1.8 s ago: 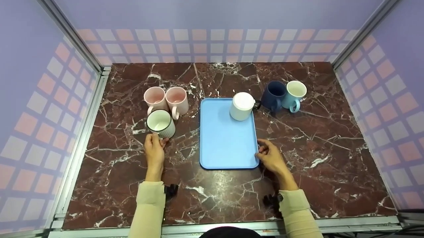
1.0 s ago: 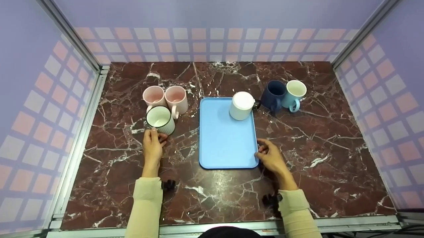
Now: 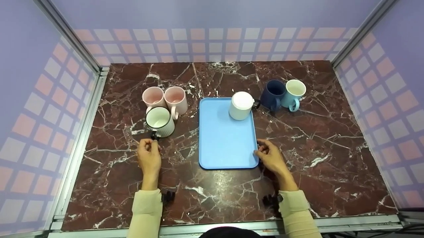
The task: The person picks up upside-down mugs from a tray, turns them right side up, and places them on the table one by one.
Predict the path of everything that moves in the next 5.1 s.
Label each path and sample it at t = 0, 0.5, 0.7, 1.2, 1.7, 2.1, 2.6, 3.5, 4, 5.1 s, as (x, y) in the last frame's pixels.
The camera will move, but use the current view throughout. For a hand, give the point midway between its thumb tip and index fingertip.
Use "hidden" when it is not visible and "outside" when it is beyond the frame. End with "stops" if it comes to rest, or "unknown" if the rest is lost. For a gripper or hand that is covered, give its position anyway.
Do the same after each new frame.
white mug with black rim: (241, 106) (241, 106) (241, 106) (241, 106) (241, 106) (241, 106) (241, 105) (242, 106) (238, 110) (227, 128)
left hand: (153, 139) (161, 139) (166, 137) (192, 124) (215, 113) (223, 109) (231, 105) (237, 104) (233, 108) (222, 125)
right hand: (253, 143) (253, 142) (254, 141) (256, 132) (258, 116) (257, 107) (255, 106) (255, 104) (253, 107) (243, 124)

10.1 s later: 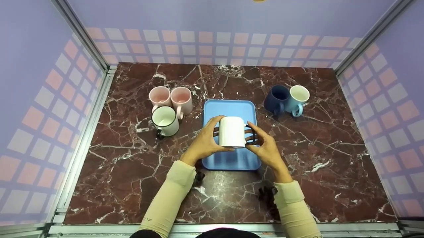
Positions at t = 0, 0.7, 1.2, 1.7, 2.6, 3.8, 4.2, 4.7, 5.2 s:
left hand: (228, 131) (226, 127) (225, 125) (224, 122) (232, 133) (225, 133) (211, 134) (202, 136) (201, 136)
right hand: (244, 131) (242, 135) (243, 139) (243, 138) (245, 132) (246, 132) (249, 132) (251, 132) (253, 133)

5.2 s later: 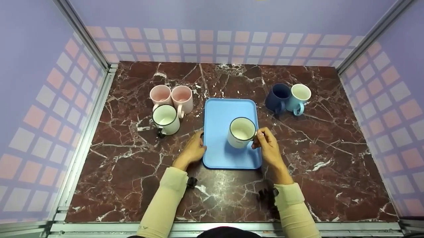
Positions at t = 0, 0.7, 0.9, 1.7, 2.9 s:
white mug with black rim: (241, 132) (264, 125) (272, 124) (293, 123) (293, 117)
right hand: (254, 131) (275, 128) (284, 128) (298, 130) (296, 125)

